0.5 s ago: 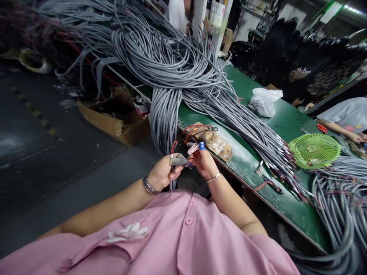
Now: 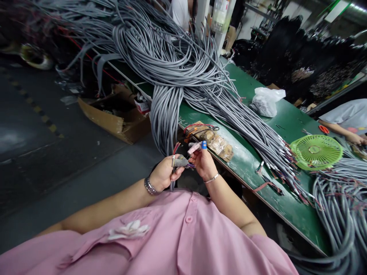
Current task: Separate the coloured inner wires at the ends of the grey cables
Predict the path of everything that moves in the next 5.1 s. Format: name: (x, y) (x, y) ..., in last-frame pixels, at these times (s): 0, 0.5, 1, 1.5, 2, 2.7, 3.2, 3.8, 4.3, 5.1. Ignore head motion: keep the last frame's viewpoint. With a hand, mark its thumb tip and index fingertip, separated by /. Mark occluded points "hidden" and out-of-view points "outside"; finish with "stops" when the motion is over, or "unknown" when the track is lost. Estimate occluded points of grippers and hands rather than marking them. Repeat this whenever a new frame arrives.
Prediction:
left hand: (186, 161)/(183, 164) (181, 161)/(180, 164) (183, 160)/(181, 163) (182, 162)/(181, 165) (181, 160)/(180, 163) (181, 161)/(180, 164) (181, 160)/(179, 163) (183, 158)/(181, 162) (179, 158)/(177, 161) (184, 158)/(182, 161)

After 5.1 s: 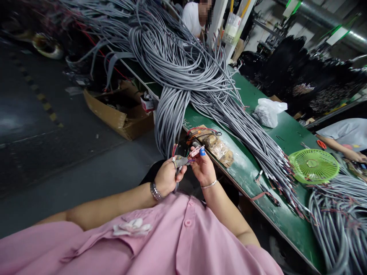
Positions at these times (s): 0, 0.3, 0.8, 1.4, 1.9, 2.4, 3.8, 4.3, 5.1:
grey cable with coloured inner wires: (178, 167) (176, 168) (174, 172) (176, 173) (177, 174) (173, 170) (174, 168) (177, 165) (177, 167)
left hand: (186, 161)/(183, 163) (184, 162)/(181, 165) (182, 167)/(179, 172) (185, 171)/(183, 175) (187, 172)/(185, 177) (182, 164)/(180, 167) (181, 162)/(180, 166) (185, 158)/(185, 163) (184, 159)/(184, 163)
right hand: (201, 148)/(196, 150) (207, 149)/(197, 150) (189, 165)/(190, 166) (192, 163)/(189, 165) (188, 167)/(190, 168) (186, 165)/(188, 167) (204, 150)/(194, 154) (205, 146)/(195, 151) (204, 148)/(195, 150)

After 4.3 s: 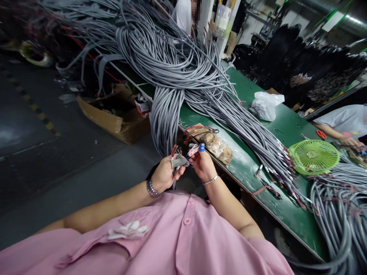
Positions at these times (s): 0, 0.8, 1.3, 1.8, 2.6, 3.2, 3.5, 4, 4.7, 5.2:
left hand: (183, 158)/(183, 163) (182, 159)/(182, 163) (183, 160)/(183, 164) (182, 166)/(179, 168) (180, 159)/(181, 165) (185, 159)/(186, 164) (181, 162)/(180, 166) (180, 161)/(178, 165) (182, 157)/(181, 160) (182, 159)/(182, 161)
right hand: (202, 144)/(193, 150) (202, 146)/(193, 148) (203, 144)/(193, 148) (188, 162)/(189, 163) (202, 147)/(193, 152) (201, 144)/(193, 149) (197, 159)/(190, 160) (191, 161)/(189, 163) (202, 148)/(193, 152) (203, 145)/(193, 148)

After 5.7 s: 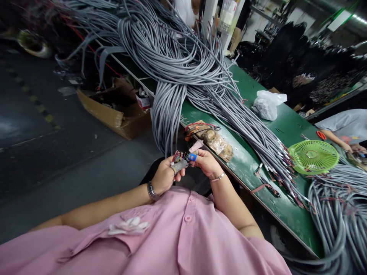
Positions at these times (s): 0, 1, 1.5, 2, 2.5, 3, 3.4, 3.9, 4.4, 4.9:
grey cable with coloured inner wires: (176, 167) (174, 168) (175, 168) (173, 167) (178, 163) (179, 162) (174, 161) (179, 160) (173, 159) (177, 154)
left hand: (184, 162)/(183, 166) (183, 163)/(182, 168) (184, 166)/(182, 170) (182, 162)/(179, 166) (187, 156)/(186, 160) (188, 157)/(187, 161) (182, 155)/(181, 158) (186, 154)/(184, 156) (182, 155)/(178, 155) (185, 149)/(182, 150)
right hand: (189, 157)/(192, 158) (188, 159)/(187, 160) (183, 160)/(185, 162) (186, 160)/(187, 161) (203, 141)/(195, 146) stops

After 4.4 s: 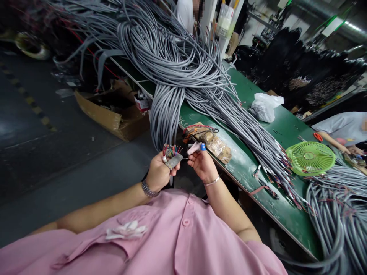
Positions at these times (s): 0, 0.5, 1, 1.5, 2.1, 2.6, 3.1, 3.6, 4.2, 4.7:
grey cable with coloured inner wires: (171, 162) (175, 157) (178, 159) (170, 160) (173, 165) (171, 161) (174, 160) (171, 165) (172, 177) (165, 189)
left hand: (180, 157)/(176, 158) (184, 151)/(180, 152) (186, 157)/(184, 156) (179, 156)/(174, 158) (181, 162)/(182, 163) (175, 153)/(179, 153) (179, 152)/(184, 153) (174, 156)/(180, 158) (176, 167)/(185, 166) (165, 175)/(179, 167)
right hand: (202, 144)/(193, 149) (200, 144)/(194, 147) (200, 144)/(194, 147) (200, 149)/(192, 153) (187, 159)/(188, 163) (199, 147)/(194, 153) (201, 143)/(194, 148) (203, 151)/(193, 156) (203, 166)/(195, 168) (206, 180)/(202, 179)

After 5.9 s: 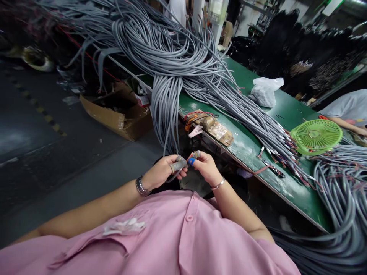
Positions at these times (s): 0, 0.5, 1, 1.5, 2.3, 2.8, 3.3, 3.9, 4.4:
grey cable with coloured inner wires: (178, 170) (171, 162) (172, 162) (172, 159) (172, 160) (172, 159) (174, 161) (172, 160) (174, 150)
left hand: (186, 164)/(185, 166) (179, 158)/(177, 161) (180, 158)/(177, 159) (180, 153)/(178, 155) (180, 158)/(178, 160) (179, 155)/(177, 158) (181, 159)/(179, 163) (180, 156)/(178, 159) (184, 145)/(182, 147)
right hand: (189, 160)/(189, 160) (187, 151)/(187, 153) (181, 153)/(183, 154) (183, 154)/(185, 155) (181, 152)/(183, 153) (184, 154)/(186, 156) (184, 149)/(187, 146) (197, 142)/(194, 145) (201, 130)/(194, 136)

